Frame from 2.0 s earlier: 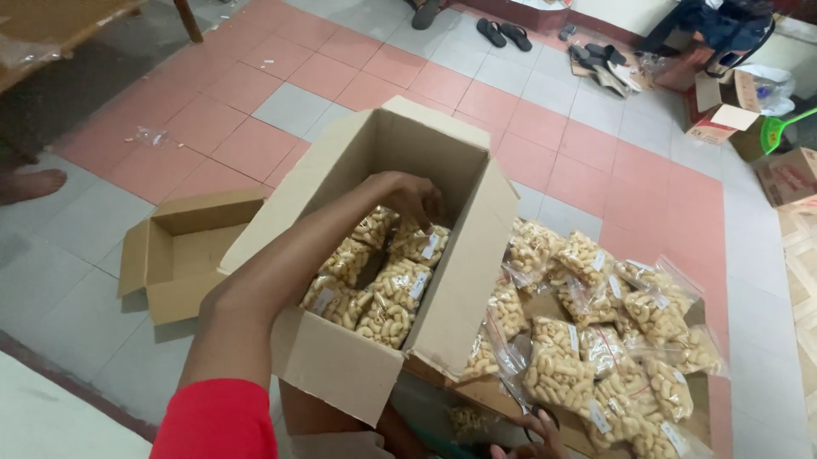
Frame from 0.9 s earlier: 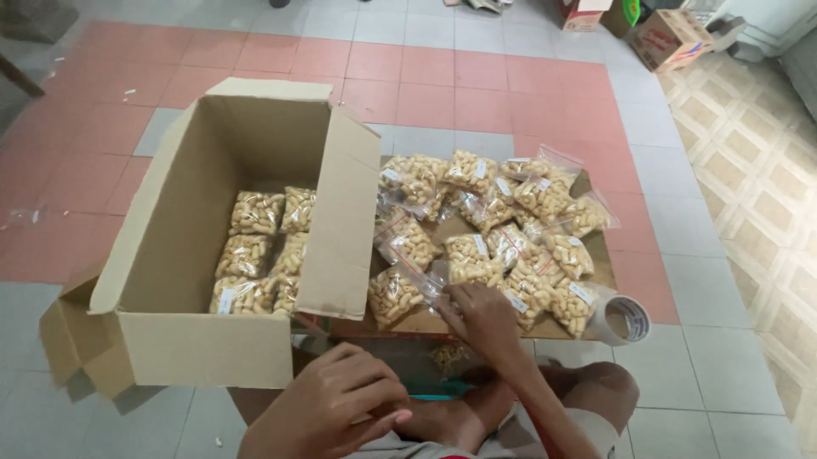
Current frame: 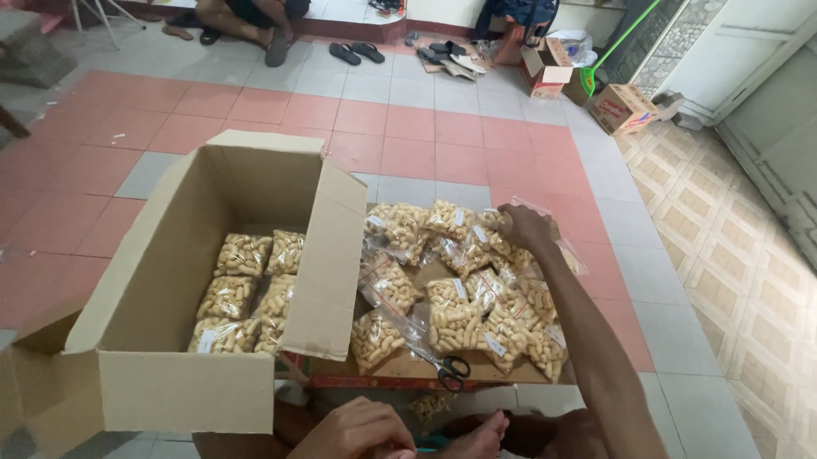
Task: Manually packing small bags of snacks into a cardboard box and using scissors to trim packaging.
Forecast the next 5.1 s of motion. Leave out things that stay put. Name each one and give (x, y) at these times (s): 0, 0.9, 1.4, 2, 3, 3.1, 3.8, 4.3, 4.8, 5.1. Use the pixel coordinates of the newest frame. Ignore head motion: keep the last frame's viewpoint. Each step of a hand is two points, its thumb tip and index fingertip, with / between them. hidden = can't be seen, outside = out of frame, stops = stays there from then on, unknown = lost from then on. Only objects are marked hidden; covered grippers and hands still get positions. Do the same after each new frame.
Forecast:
clear labeled snack bag: (513, 231) (509, 256) (454, 331) (500, 374) (425, 395) (424, 398) (416, 399) outside outside outside
left hand: (413, 449)/(408, 449) (432, 343)/(427, 306) (446, 342)/(440, 306) (421, 430)/(440, 342) (406, 383)/(421, 365) (407, 382)/(410, 359) (387, 387)/(394, 381) (265, 457)/(273, 453) outside outside
right hand: (499, 225)/(497, 209) (537, 260)/(524, 258) (514, 330)/(489, 312) (513, 358)/(509, 361) (437, 379)/(437, 352) (435, 375)/(435, 361) (408, 390)/(412, 379) (317, 420)/(344, 434) outside/(202, 424) (199, 403)/(208, 394)

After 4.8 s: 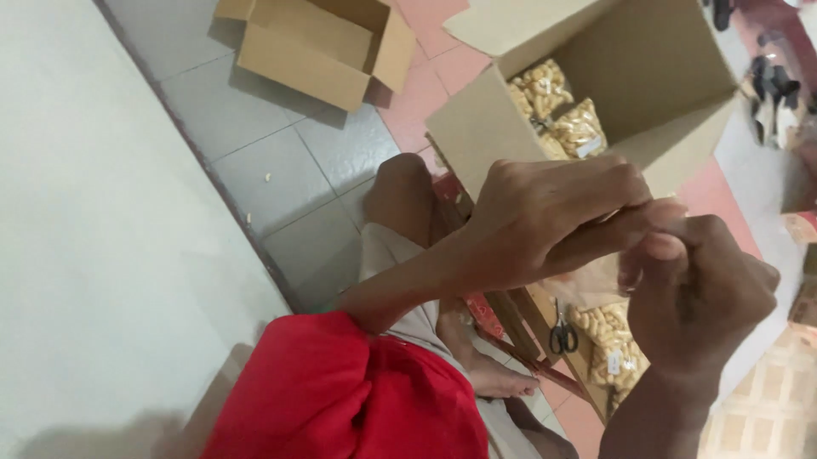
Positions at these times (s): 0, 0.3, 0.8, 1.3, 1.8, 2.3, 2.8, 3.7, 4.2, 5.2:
clear labeled snack bag: (590, 280) (551, 250) (592, 292) (687, 348) (679, 378) (685, 394) (676, 391) (659, 390) (671, 383) (670, 409)
left hand: (666, 238)/(621, 220) (564, 207)/(567, 201) (637, 261)/(629, 255) (764, 312)/(707, 304) (767, 364)/(714, 350) (762, 369)/(724, 361) (749, 368)/(696, 358) (736, 363)/(683, 358) (733, 369)/(692, 367) (751, 407)/(678, 377)
right hand: (664, 248)/(637, 231) (596, 202)/(623, 207) (650, 263)/(661, 267) (703, 318)/(689, 323) (701, 361)/(678, 347) (718, 371)/(698, 384) (705, 374)/(679, 357) (686, 370)/(665, 373) (693, 372)/(667, 379) (684, 397)/(674, 413)

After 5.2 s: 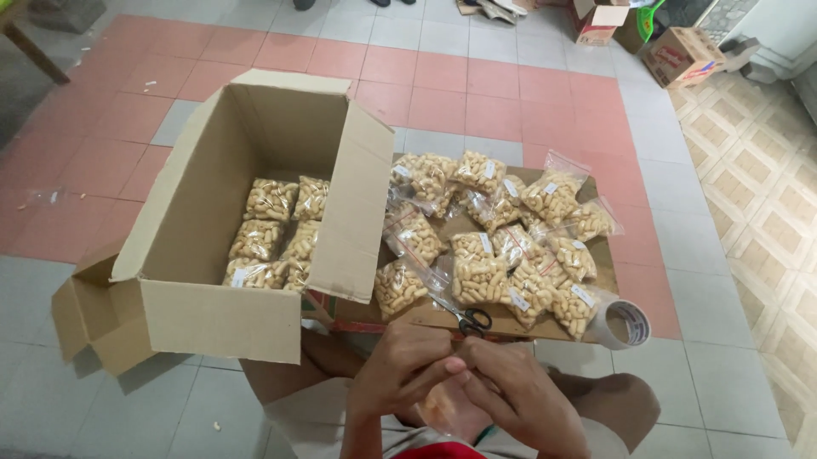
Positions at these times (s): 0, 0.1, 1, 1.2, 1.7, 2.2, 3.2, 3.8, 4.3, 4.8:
clear labeled snack bag: (444, 404) (444, 398) (436, 377) (435, 375) (437, 370) (431, 367) (432, 357) (453, 358) (476, 335) (479, 336)
left hand: (462, 358)/(429, 372) (458, 352)/(445, 364) (447, 342)/(437, 348) (445, 342)/(436, 346) (440, 336)/(432, 342) (424, 336)/(426, 339) (410, 321)/(409, 339) (435, 333)/(438, 337) (490, 371)/(483, 315) (499, 371)/(469, 325)
right hand: (458, 374)/(474, 385) (457, 364)/(475, 380) (447, 361)/(465, 376) (451, 362)/(458, 374) (455, 363)/(471, 380) (455, 370)/(473, 383) (481, 368)/(500, 384) (466, 343)/(478, 341) (512, 297)/(527, 300) (469, 289)/(477, 293)

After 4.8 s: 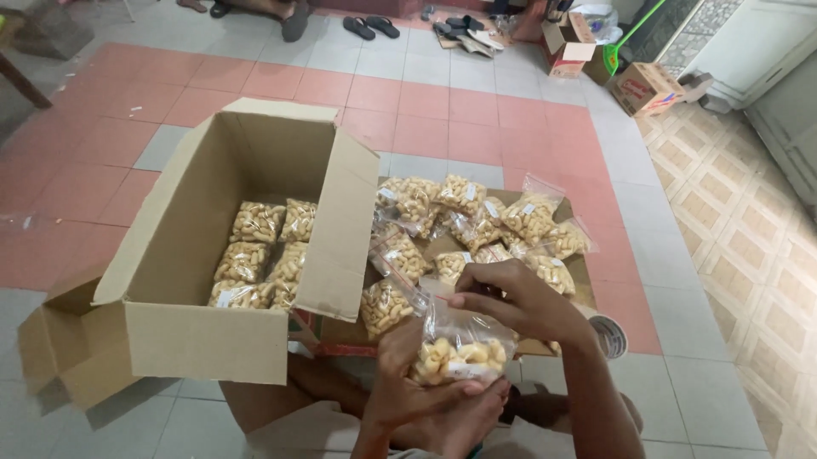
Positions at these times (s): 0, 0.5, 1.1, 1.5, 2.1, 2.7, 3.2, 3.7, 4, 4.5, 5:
clear labeled snack bag: (462, 349) (449, 343) (422, 332) (414, 328) (431, 326) (443, 326) (439, 320) (440, 323) (453, 327) (458, 335) (456, 333)
left hand: (482, 382)/(452, 339) (469, 354)/(437, 346) (426, 321)/(407, 337) (367, 326)/(391, 322) (394, 333)/(389, 266) (435, 308)/(430, 308) (426, 306)/(425, 300) (413, 315)/(421, 300) (408, 331)/(433, 302) (443, 332)/(436, 309) (461, 335)/(443, 320)
right hand: (452, 303)/(460, 308) (443, 317)/(441, 311) (506, 309)/(429, 312) (409, 355)/(426, 317) (427, 355)/(447, 316) (449, 355)/(455, 322) (447, 345)/(447, 332) (429, 329)/(457, 277) (459, 323)/(471, 290) (489, 316)/(473, 279) (489, 322)/(478, 313)

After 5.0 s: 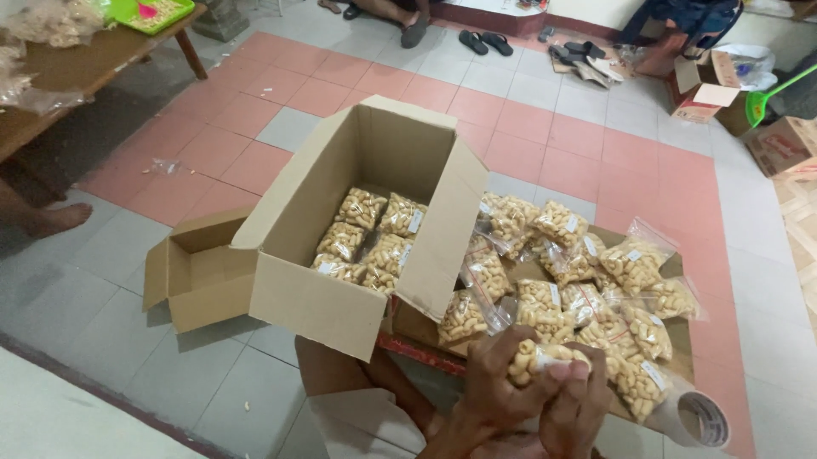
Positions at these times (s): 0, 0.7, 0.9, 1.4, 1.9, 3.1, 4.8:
clear labeled snack bag: (546, 363) (540, 361) (545, 360) (547, 366) (535, 364) (544, 368) (636, 401)
left hand: (562, 366)/(539, 347) (543, 350)/(531, 342) (525, 343)/(532, 343) (545, 349)/(539, 340) (510, 347)/(524, 334) (543, 355)/(536, 345) (635, 440)/(608, 381)
right hand: (583, 363)/(567, 350) (563, 355)/(548, 363) (562, 359)/(567, 358) (570, 360)/(555, 355) (546, 387)/(543, 368) (569, 360)/(557, 368) (613, 395)/(697, 403)

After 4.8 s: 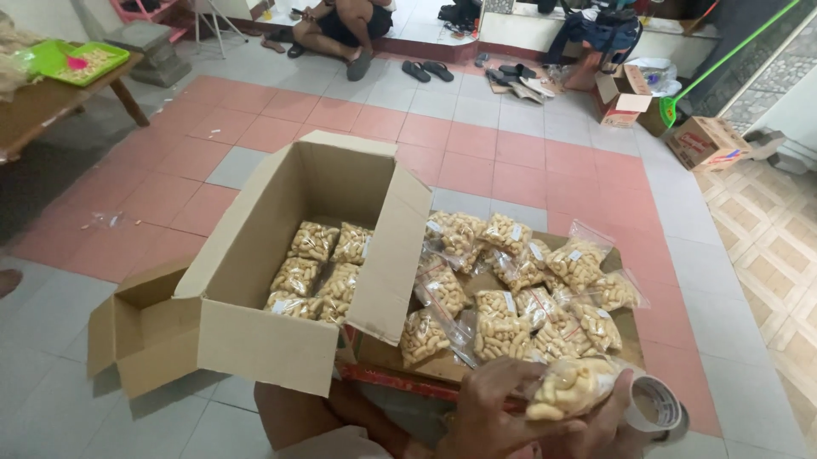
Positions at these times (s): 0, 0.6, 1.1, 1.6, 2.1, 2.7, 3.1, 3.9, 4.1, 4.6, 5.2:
clear labeled snack bag: (573, 388) (491, 373) (248, 224) (299, 257) (292, 273) (296, 281) (305, 279) (313, 274) stops
clear labeled snack bag: (440, 288) (440, 288) (440, 288) (440, 288) (440, 288) (440, 288) (440, 288) (440, 288) (440, 288) (444, 283) (492, 303)
left hand: (574, 424)/(548, 372) (506, 426)/(478, 352) (265, 251)/(242, 218) (303, 259)/(302, 231) (333, 298)/(341, 281) (336, 310)/(346, 290) (335, 311)/(347, 281) (347, 261)/(336, 242) (418, 403)/(427, 352) outside (488, 376)/(493, 336)
right hand: (554, 385)/(623, 380) (652, 411)/(565, 373) unknown

